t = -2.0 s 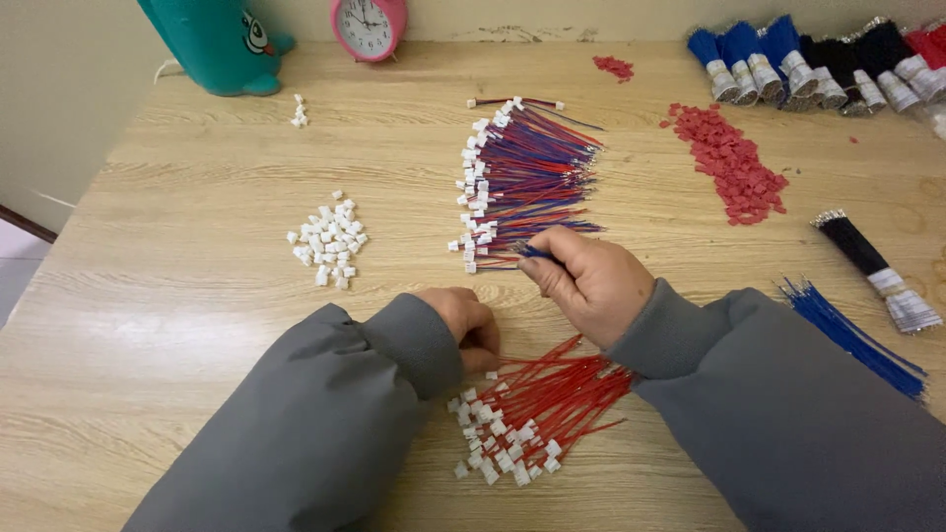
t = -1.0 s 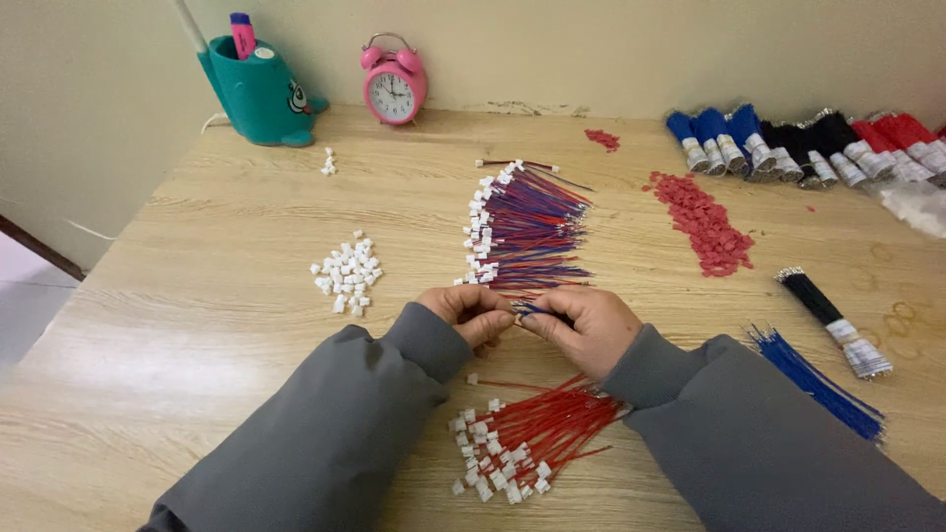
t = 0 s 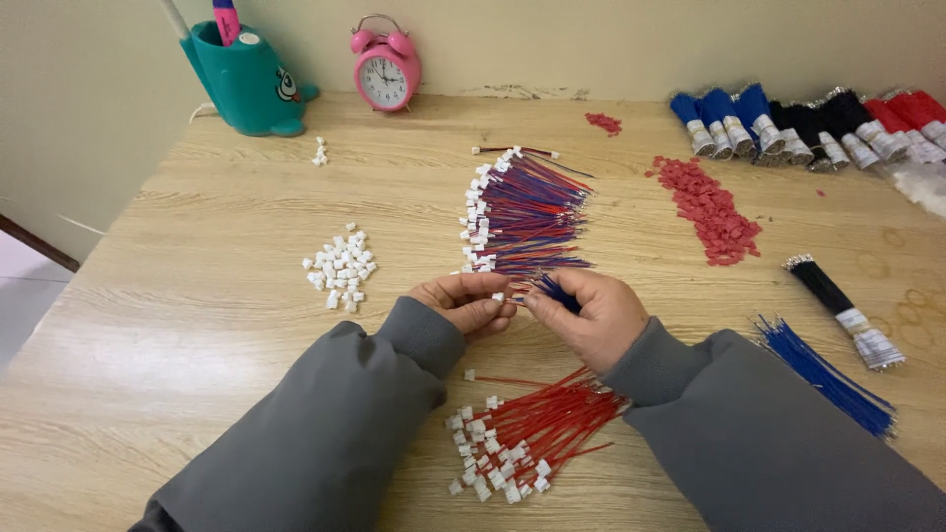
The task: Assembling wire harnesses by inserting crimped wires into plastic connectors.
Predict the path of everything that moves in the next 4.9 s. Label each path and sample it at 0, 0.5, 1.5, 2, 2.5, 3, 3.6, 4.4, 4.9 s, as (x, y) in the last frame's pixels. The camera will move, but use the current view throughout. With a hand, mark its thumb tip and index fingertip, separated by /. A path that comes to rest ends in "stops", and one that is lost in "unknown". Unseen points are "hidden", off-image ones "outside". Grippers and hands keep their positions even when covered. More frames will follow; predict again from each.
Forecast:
small bunch of blue wires: (557, 293) (555, 297) (546, 276) (530, 308) (548, 303) (554, 302) (547, 304) (547, 290) (546, 292)
red wire with white connector: (503, 380) (503, 380) (504, 381) (509, 313) (512, 311) (514, 308) (517, 309) (504, 302) hidden
red wire with white connector: hidden hidden hidden (531, 387) (531, 387) (531, 387) (531, 387) (531, 387) (552, 369)
left hand: (498, 306)/(502, 285) (504, 309)/(506, 290) (472, 395)/(472, 368) (502, 322)/(503, 312) (504, 315)/(505, 306) (499, 308)/(506, 289) (505, 310)/(507, 292) (498, 400)/(503, 380) (511, 382)/(513, 370)
right hand: (533, 303)/(534, 302) (532, 304)/(537, 309) (543, 285)/(539, 292) (524, 314)/(524, 319) (526, 307)/(526, 308) (532, 312)/(530, 306) (527, 308)/(531, 310) (531, 293)/(526, 296) (534, 297)/(527, 292)

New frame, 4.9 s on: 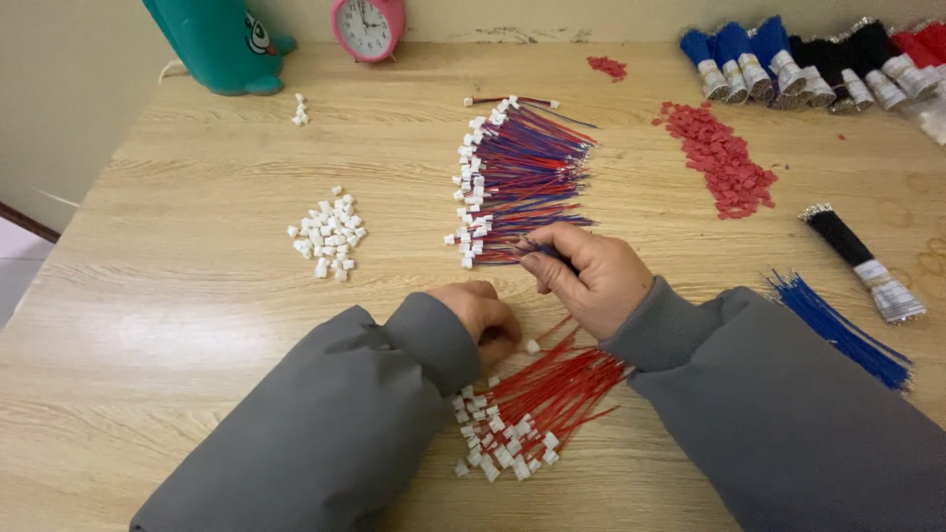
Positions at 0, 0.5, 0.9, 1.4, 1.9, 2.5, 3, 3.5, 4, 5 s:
small bunch of blue wires: (544, 250) (550, 250) (551, 257) (553, 254) (554, 258) (551, 262) (548, 263) (540, 269) (543, 269) (535, 226)
red wire with white connector: (550, 331) (551, 317) (536, 305) (531, 307) (514, 274) (513, 272) (513, 271) (514, 269) (517, 270) (509, 264)
left hand: (509, 345)/(511, 333) (528, 335)/(531, 324) (519, 318)/(522, 304) (508, 308)/(514, 300) (499, 275)/(505, 262) (499, 273)/(504, 262) (498, 272)/(506, 263) (498, 268)/(505, 259) (499, 267)/(505, 258) (473, 300)/(483, 263)
right hand: (531, 255)/(523, 251) (532, 253)/(526, 253) (527, 259)/(521, 258) (532, 261)/(533, 259) (534, 268)/(537, 264) (532, 269)/(535, 266) (532, 268)/(536, 265) (535, 272)/(534, 266) (536, 273)/(532, 268) (546, 242)/(533, 234)

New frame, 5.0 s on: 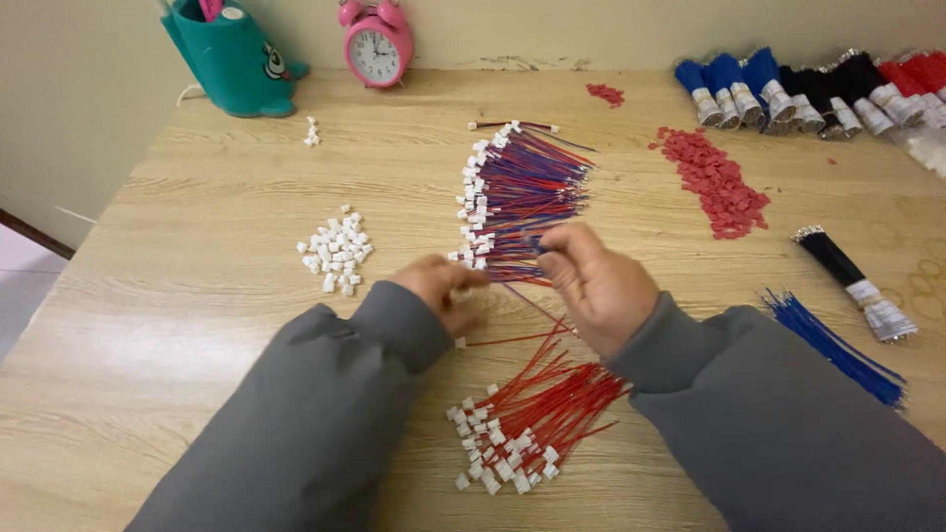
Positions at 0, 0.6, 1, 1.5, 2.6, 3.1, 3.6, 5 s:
small bunch of blue wires: (537, 244) (505, 304) (533, 266) (521, 275) (547, 280) (545, 283) (543, 285) (542, 303)
red wire with white connector: (504, 340) (502, 339) (517, 325) (512, 297) (508, 289) (511, 290) (512, 289) (507, 282)
pile of red wires with white connectors: (526, 421) (526, 421) (526, 421) (526, 421) (526, 421) (526, 421) (526, 421) (539, 442)
left hand: (476, 316)/(487, 279) (479, 337)/(476, 325) (489, 314)/(494, 302) (501, 298)/(498, 283) (495, 288)/(499, 268) (497, 290)/(500, 269) (499, 289)/(501, 269) (508, 369)/(514, 350)
right hand: (547, 260)/(535, 252) (515, 301)/(504, 305) (543, 277)/(539, 276) (535, 282)/(529, 285) (526, 287)/(531, 287) (528, 292)/(534, 291) (524, 294)/(536, 291) (537, 313)/(541, 306)

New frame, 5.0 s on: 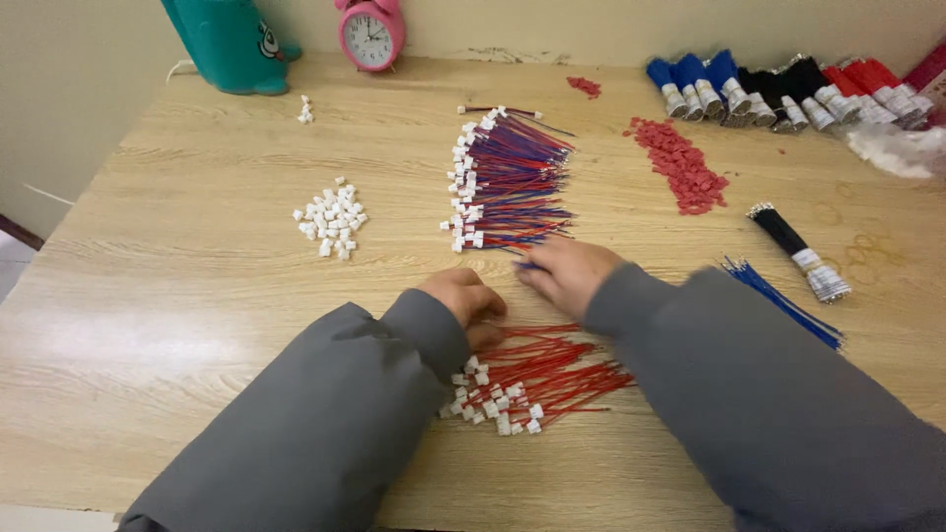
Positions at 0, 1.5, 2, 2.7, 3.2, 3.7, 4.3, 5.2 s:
small bunch of blue wires: (528, 266) (547, 241) (549, 240) (548, 240) (549, 241) (547, 241) stops
red wire with white connector: (520, 328) (509, 254) (507, 255) (508, 255) (508, 254) (509, 256) (510, 255) (507, 248)
left hand: (496, 329)/(501, 311) (492, 251)/(498, 240) stops
right hand: (523, 275)/(527, 270) (526, 257)/(528, 249) (527, 254)/(529, 248) (527, 253)/(528, 249) (526, 255)/(529, 252) (525, 255)/(529, 252) (525, 249)/(533, 250) (518, 247)/(521, 250)

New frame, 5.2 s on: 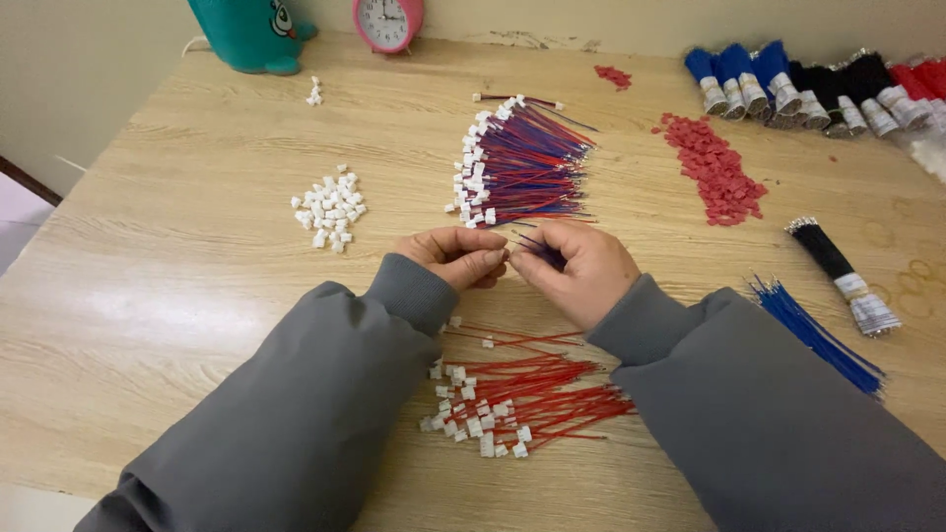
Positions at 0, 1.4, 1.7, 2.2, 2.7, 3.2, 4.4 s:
small bunch of blue wires: (542, 251) (514, 261) (515, 269) (537, 250) (537, 250) (534, 259) (534, 258)
red wire with white connector: (507, 256) (521, 223) (521, 223) hidden hidden hidden hidden
left hand: (497, 254)/(497, 240) (487, 273)/(493, 261) (500, 267)/(497, 261) (495, 284)/(494, 271) (485, 261)/(490, 249) (477, 242)/(483, 246) (483, 240)/(491, 248)

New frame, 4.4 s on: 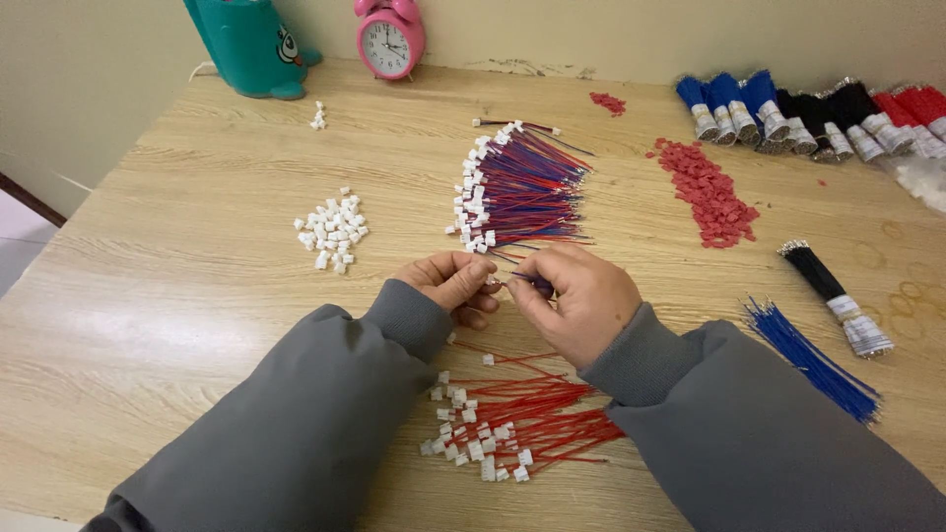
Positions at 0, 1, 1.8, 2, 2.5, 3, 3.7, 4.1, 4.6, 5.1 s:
small bunch of blue wires: (537, 282) (538, 279) (524, 263) (541, 241) (513, 280) (507, 289) (507, 289) (506, 292) hidden hidden
red wire with white connector: (500, 282) (501, 282) (500, 268) (501, 262) (503, 265) (503, 265) hidden hidden hidden hidden
red wire with white connector: (486, 352) (486, 352) (486, 352) (486, 352) (492, 348) (495, 294) (496, 291) (495, 291) (500, 290) (515, 276)
left hand: (486, 263)/(493, 270) (488, 265)/(495, 271) (489, 264)/(489, 263) (473, 275)/(475, 243) (466, 339)/(464, 326) (485, 292)/(486, 279) (486, 290)/(487, 268) (489, 289)/(487, 269) (496, 291)/(492, 272) (488, 293)/(493, 273)
right hand: (518, 279)/(521, 285) (519, 278)/(528, 285) (518, 265)/(516, 263) (538, 250)/(531, 244) (524, 283)/(522, 283) (518, 286)/(516, 287) (517, 286)/(518, 293) (515, 288)/(520, 297) (510, 286)/(514, 292) (512, 342)/(526, 334)

